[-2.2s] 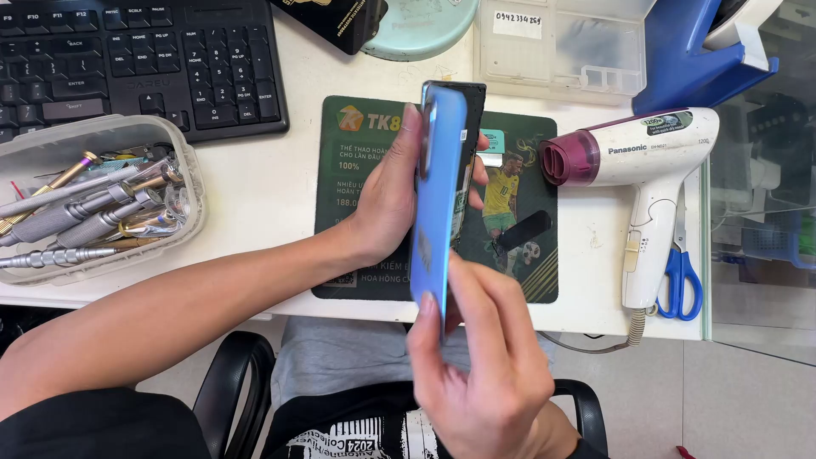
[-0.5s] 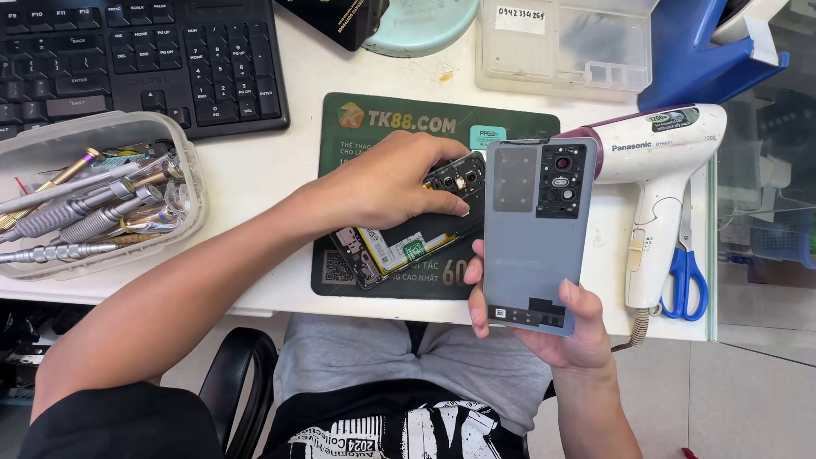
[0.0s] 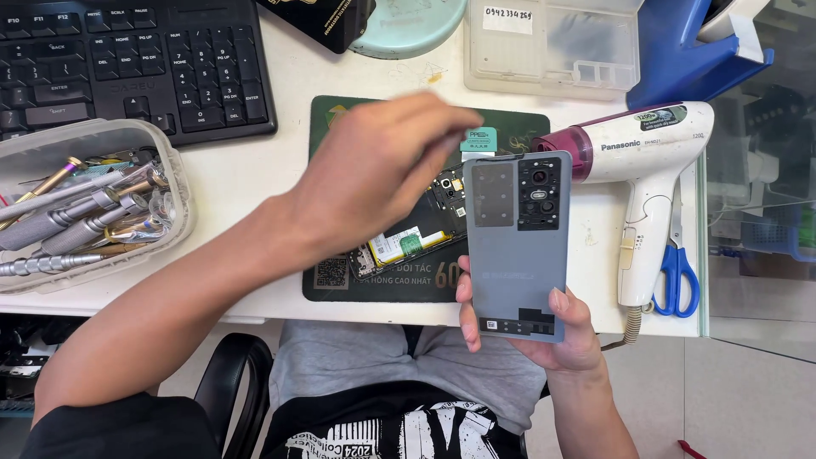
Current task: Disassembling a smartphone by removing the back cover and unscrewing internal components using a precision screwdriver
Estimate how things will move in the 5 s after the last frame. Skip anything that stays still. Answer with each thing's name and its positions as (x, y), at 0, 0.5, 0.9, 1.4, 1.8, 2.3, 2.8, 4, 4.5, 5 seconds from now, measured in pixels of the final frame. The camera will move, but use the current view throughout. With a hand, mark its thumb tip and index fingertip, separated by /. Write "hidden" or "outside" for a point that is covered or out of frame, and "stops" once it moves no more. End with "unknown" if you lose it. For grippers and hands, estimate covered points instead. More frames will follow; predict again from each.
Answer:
blue-grey phone back cover: (518, 246) (500, 249) (497, 247) (497, 243) (497, 245) (503, 244) (509, 252) (324, 66) (185, 32) (193, 48)
white Panasonic hair dryer: (645, 162) (645, 162) (645, 162) (645, 162) (645, 162) (645, 162) (645, 162) (645, 162) (663, 150) (481, 417)
black adhesive strip scrap: (500, 157) (502, 152) (507, 151) (492, 141) (484, 150) (501, 147) hidden (398, 88) stops
left hand: (456, 138)/(473, 126) (498, 154)/(478, 157) (502, 148)/(482, 147) (478, 113)/(468, 123) (438, 75)/(441, 111) (493, 138)/(479, 142) (432, 68)/(399, 114) (322, 140)/(263, 10) (199, 93)/outside unknown
right hand: (552, 295)/(465, 260) (546, 288)/(446, 269) (540, 281)/(444, 268) (519, 285)/(450, 278) (526, 286)/(455, 256) (532, 284)/(455, 259) (542, 290)/(460, 267) (581, 246)/(621, 212) (651, 230)/(690, 213) (542, 453)/(517, 398)

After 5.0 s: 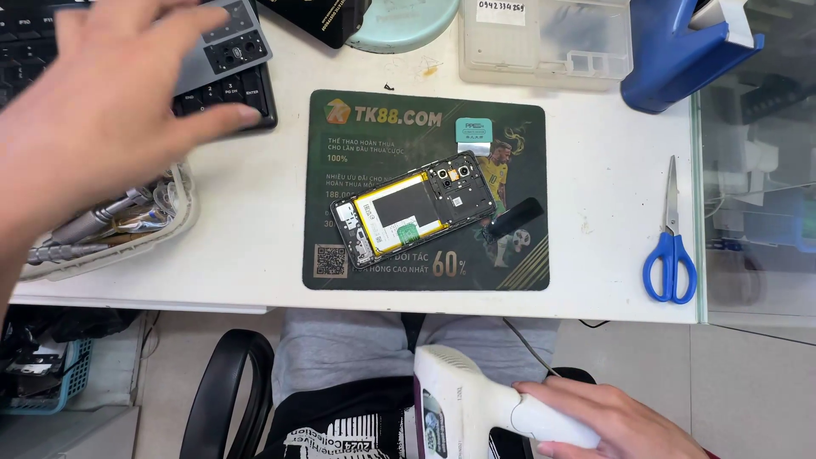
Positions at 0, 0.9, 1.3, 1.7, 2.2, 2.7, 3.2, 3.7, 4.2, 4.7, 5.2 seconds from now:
opened smartphone body: (412, 208) (440, 206) (436, 205) (441, 206) (436, 199) (439, 201) (440, 203) (441, 205) (440, 202) (447, 204) (447, 204)
silver precision screwdriver: (77, 200) (77, 200) (77, 200) (77, 200) (77, 200) (77, 200) (77, 200) (77, 200) (77, 200) (77, 200) (112, 183)
right hand: (540, 441)/(515, 387) (405, 303)/(406, 296) (395, 296)/(393, 290) (404, 316)/(399, 310) (425, 350)/(415, 342) (474, 423)/(457, 414) outside/(502, 416) (603, 393)/(584, 355) (667, 290)/(665, 285) (602, 367)/(606, 355) (598, 376)/(577, 328)

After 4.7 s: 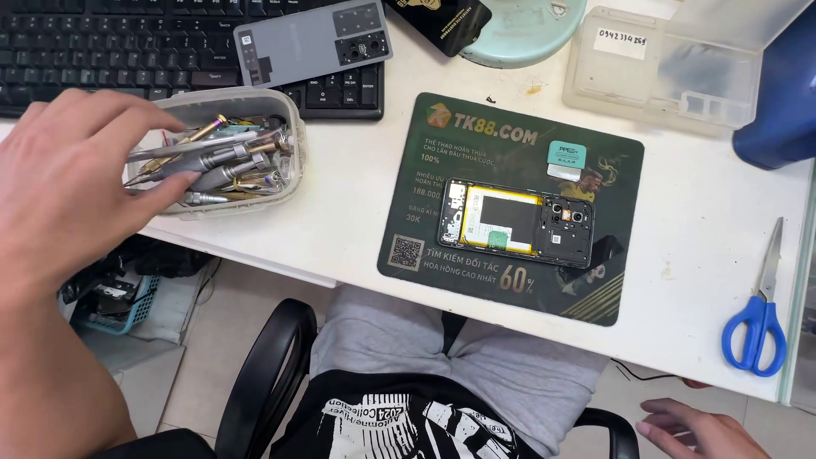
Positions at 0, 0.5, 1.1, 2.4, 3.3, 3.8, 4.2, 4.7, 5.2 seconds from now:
silver precision screwdriver: (204, 158) (218, 155) (457, 261) (672, 165) (607, 173) (602, 175) (578, 187) (570, 181) (571, 181)
clear plastic tub of tools: (217, 153) (217, 153) (217, 153) hidden (205, 165) stops
left hand: (187, 176)/(177, 132) (212, 174)/(195, 150) (446, 251)/(447, 223) unknown
right hand: (637, 421)/(643, 409) (633, 428)/(617, 374) (631, 332)/(633, 283) (645, 166)/(698, 134) (588, 180)/(625, 139) (573, 187)/(605, 147) (558, 191)/(587, 197) (563, 207)/(548, 158) (580, 201)/(549, 147)

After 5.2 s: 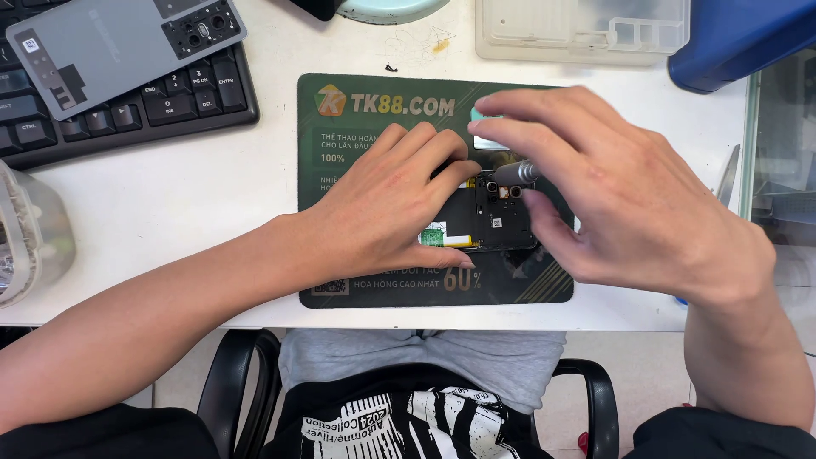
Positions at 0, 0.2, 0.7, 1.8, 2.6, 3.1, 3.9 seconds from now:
silver precision screwdriver: (514, 173) (519, 173) (565, 155) (574, 148) (551, 164) (553, 163) (589, 148)
left hand: (473, 268)/(472, 166) (486, 253)/(480, 164) (481, 202)/(479, 169) (465, 147)/(443, 170) (462, 155)/(450, 168) (467, 154)/(447, 169) (468, 159)/(469, 167)
right hand: (529, 188)/(483, 131) (515, 176)/(494, 130) (523, 170)/(557, 93) (540, 158)/(568, 95) (519, 185)/(521, 146) (523, 178)/(526, 124) (549, 165)/(583, 103)

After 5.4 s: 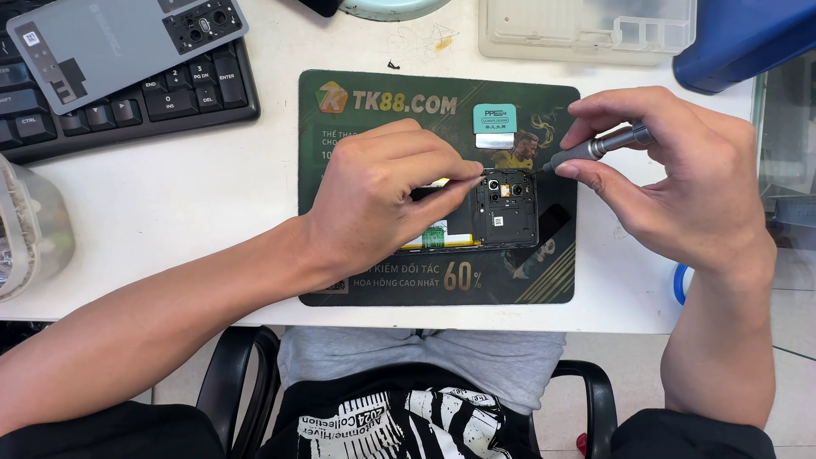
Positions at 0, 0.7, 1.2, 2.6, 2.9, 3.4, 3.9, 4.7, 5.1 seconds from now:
silver precision screwdriver: (594, 149) (574, 170) (573, 163) (634, 147) (608, 145) (607, 149) (606, 147) (583, 156) (636, 138)
left hand: (476, 174)/(472, 177) (475, 171)/(472, 170) (474, 164)/(470, 172) (488, 187)/(487, 186) (487, 182)/(483, 184) (484, 182)/(482, 183) (484, 182)/(481, 183) stops
right hand: (557, 159)/(583, 110) (565, 177)/(529, 142) (556, 166)/(549, 133) (584, 164)/(643, 69) (567, 159)/(602, 86) (567, 163)/(599, 89) (565, 160)/(595, 89) (559, 169)/(561, 109) (591, 146)/(657, 71)

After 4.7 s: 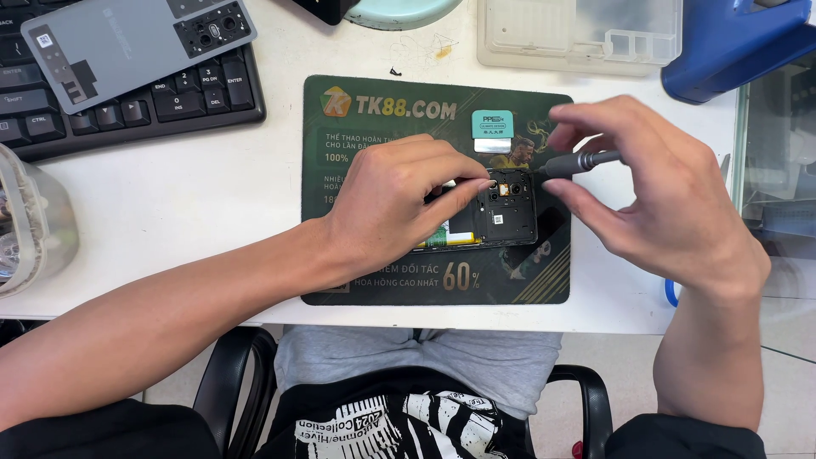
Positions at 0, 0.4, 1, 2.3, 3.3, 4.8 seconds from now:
silver precision screwdriver: (579, 162) (629, 145) (586, 159) (592, 184) (586, 184) (606, 181)
left hand: (485, 184)/(484, 180) (484, 185)/(482, 181) (489, 194)/(487, 188) (486, 183)/(487, 177) (485, 183)/(483, 182) (505, 205)/(504, 195)
right hand: (556, 174)/(558, 116) (586, 152)/(648, 82) (551, 175)/(591, 103) (560, 189)/(585, 162) (550, 204)/(557, 139) (568, 190)/(620, 120)

